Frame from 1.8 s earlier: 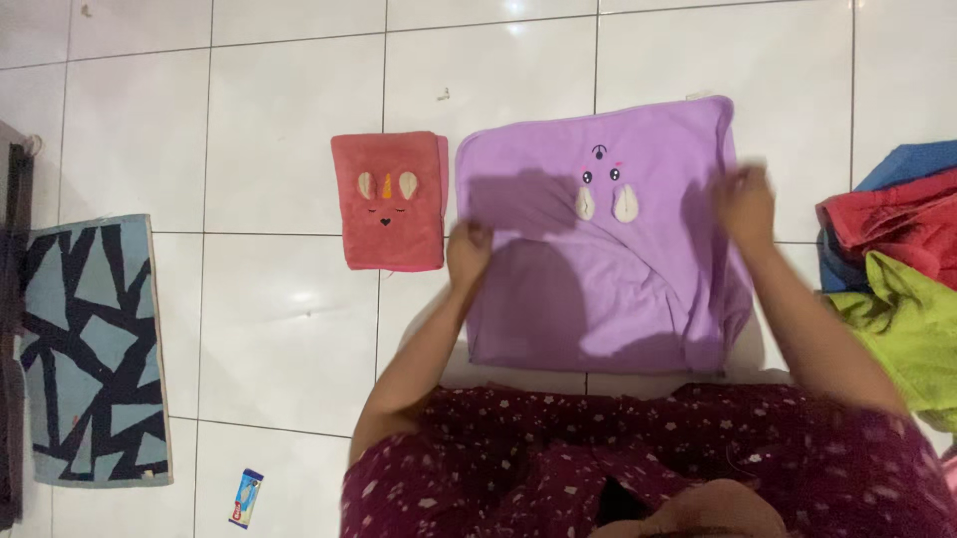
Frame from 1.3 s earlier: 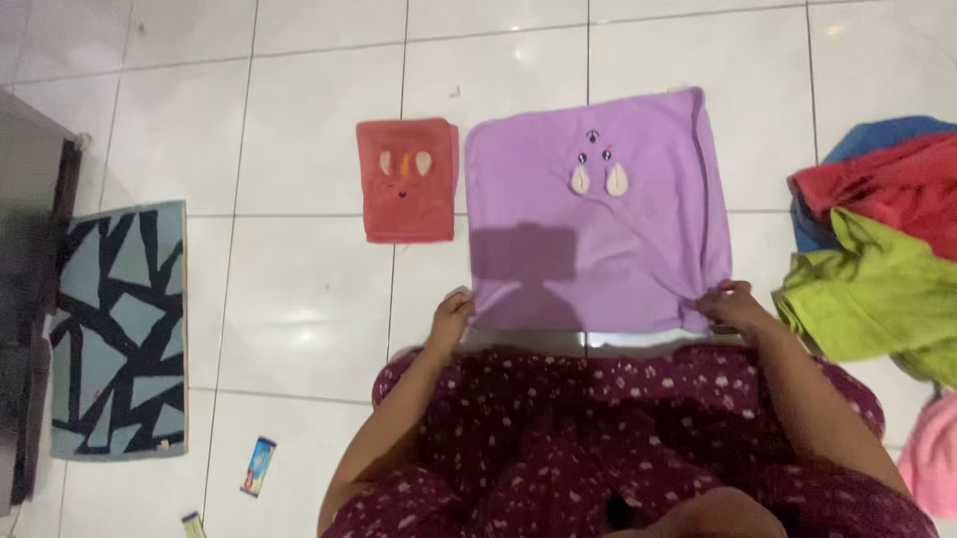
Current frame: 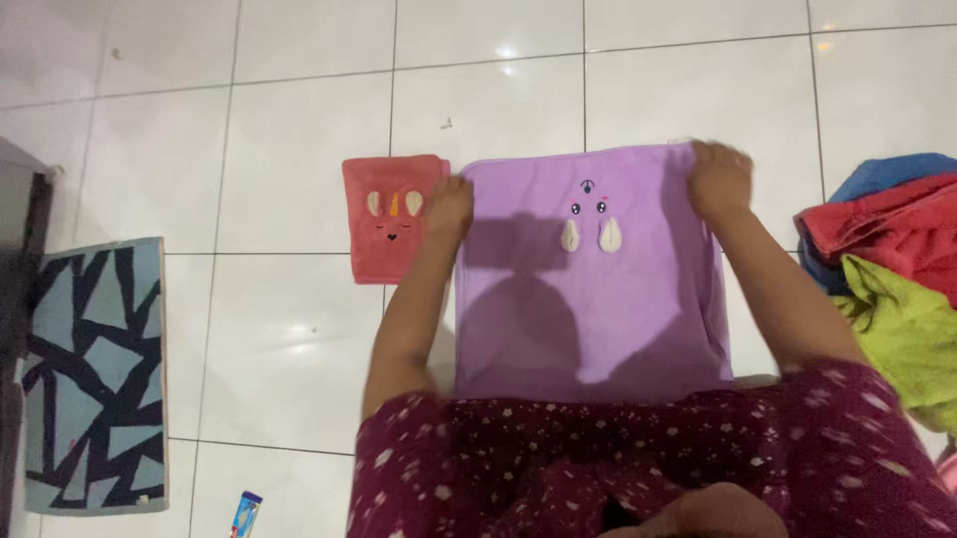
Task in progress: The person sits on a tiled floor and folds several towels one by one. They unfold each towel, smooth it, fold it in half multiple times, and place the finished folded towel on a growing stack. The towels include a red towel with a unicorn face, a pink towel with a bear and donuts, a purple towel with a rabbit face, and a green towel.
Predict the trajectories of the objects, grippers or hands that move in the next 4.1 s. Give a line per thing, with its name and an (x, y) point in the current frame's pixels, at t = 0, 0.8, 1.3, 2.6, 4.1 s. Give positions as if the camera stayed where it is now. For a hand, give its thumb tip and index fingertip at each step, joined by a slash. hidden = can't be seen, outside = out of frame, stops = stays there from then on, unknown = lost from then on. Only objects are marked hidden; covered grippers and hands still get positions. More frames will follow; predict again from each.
purple towel with rabbit face: (591, 275) (596, 221) (614, 80) (609, 249) (612, 250)
left hand: (464, 196)/(465, 189) (464, 100)/(455, 91) (444, 187)/(443, 164) (484, 328)/(456, 305) (510, 282)/(483, 253)
right hand: (696, 172)/(696, 144) (737, 98)/(757, 83) (796, 199)/(820, 186) (724, 327)/(748, 327) (693, 272)/(729, 256)

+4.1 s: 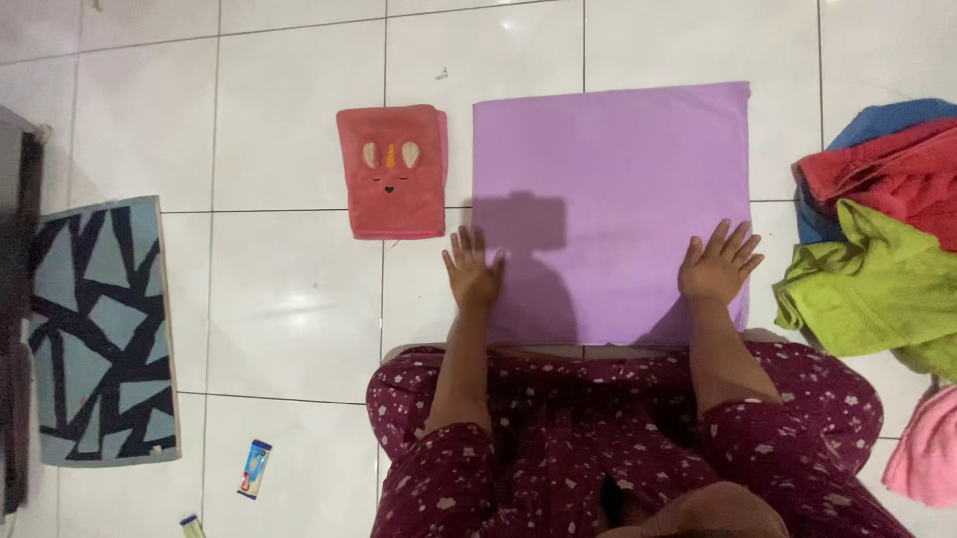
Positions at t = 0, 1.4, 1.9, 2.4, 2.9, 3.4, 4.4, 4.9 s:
purple towel with rabbit face: (610, 217) (608, 239) (599, 219) (596, 207) (596, 207) (600, 221) (607, 258) (607, 258)
left hand: (508, 252)/(480, 224) (486, 287)/(486, 265) (475, 171)/(471, 169) (536, 196)/(522, 165) (525, 216)/(498, 189) (487, 282)/(478, 246) (572, 240)/(559, 216) (522, 253)/(494, 229)
right hand: (691, 236)/(728, 219) (734, 288)/(731, 273) (712, 157)/(728, 157) (611, 176)/(625, 145) (671, 200)/(704, 170) (698, 288)/(700, 251) (582, 245)/(590, 211) (672, 246)/(708, 224)

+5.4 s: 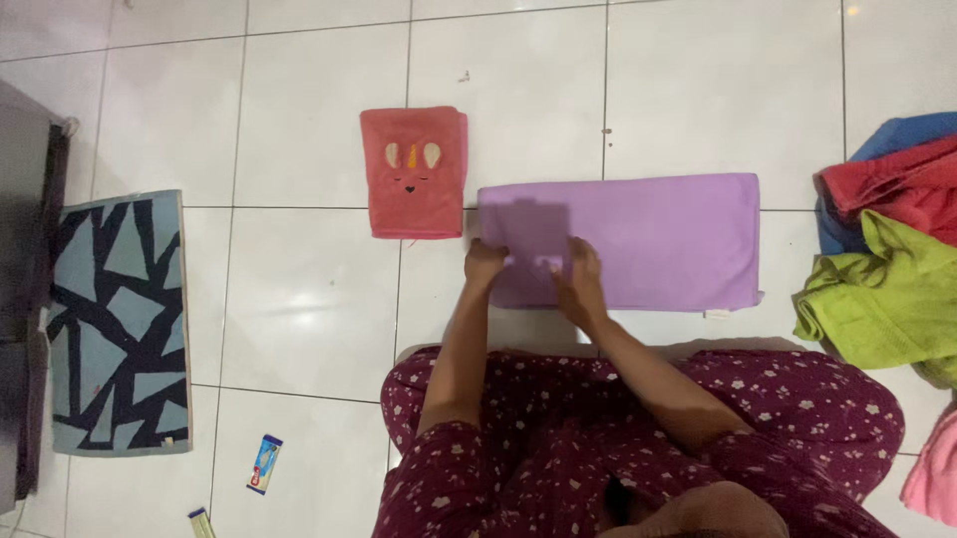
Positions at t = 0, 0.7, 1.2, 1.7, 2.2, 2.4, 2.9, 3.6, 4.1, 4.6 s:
purple towel with rabbit face: (619, 244) (635, 248) (643, 252) (615, 242) (632, 245) (634, 245) (625, 255) (389, 157) (382, 133) (399, 152)
left hand: (507, 249)/(483, 242) (594, 233)/(580, 206) (579, 236)/(542, 218) (637, 255)/(603, 214) (629, 235)/(610, 205) (631, 240)/(610, 207) (597, 261)/(578, 234) (365, 161)/(345, 143) (349, 146)/(364, 130) (372, 157)/(350, 152)
right hand: (553, 267)/(571, 239) (626, 245)/(629, 237) (585, 250)/(616, 223) (662, 220)/(631, 227) (667, 229)/(684, 212) (639, 237)/(676, 210) (650, 272)/(673, 238) (407, 170)/(434, 138) (413, 147)/(420, 136) (427, 163)/(448, 141)

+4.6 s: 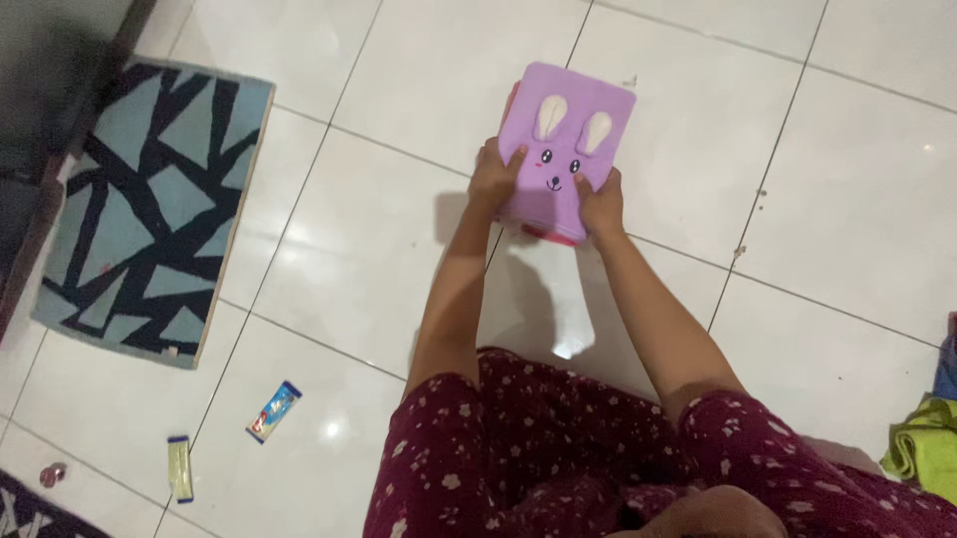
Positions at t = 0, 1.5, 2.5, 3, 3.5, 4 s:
purple towel with rabbit face: (565, 151) (523, 159) stops
lime green towel: (923, 445) (923, 445) outside (758, 300) (778, 387) (892, 284)
left hand: (525, 144)/(497, 129) outside (910, 261)/(911, 243) (765, 340)/(757, 312) (781, 348)/(767, 345) (879, 139)/(909, 116)
right hand: (580, 170)/(607, 155) outside outside (757, 343)/(743, 340) (882, 413)/(904, 380) outside

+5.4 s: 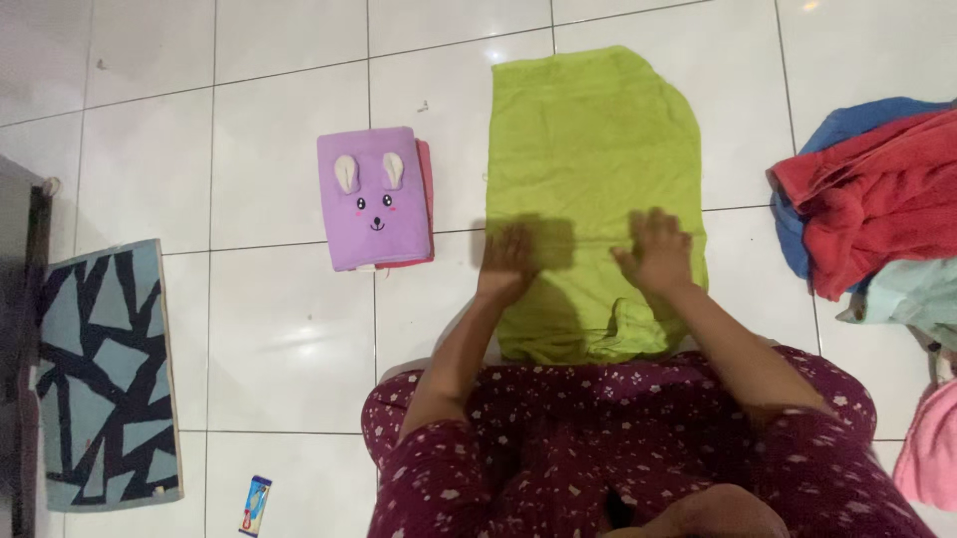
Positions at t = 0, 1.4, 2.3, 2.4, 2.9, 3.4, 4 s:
lime green towel: (594, 206) (594, 206) (594, 206) (594, 206) (579, 211) (579, 223) (579, 269)
left hand: (539, 269)/(529, 235) (516, 164)/(493, 139) (553, 261)/(545, 252) (572, 331)/(569, 327) (597, 342)/(589, 329) (528, 315)/(522, 311) (474, 386)/(485, 354)
right hand: (611, 257)/(630, 220) (593, 145)/(612, 120) (612, 258)/(594, 243) (624, 310)/(595, 297) (663, 247)/(660, 255) (659, 321)/(666, 272) (686, 357)/(676, 357)

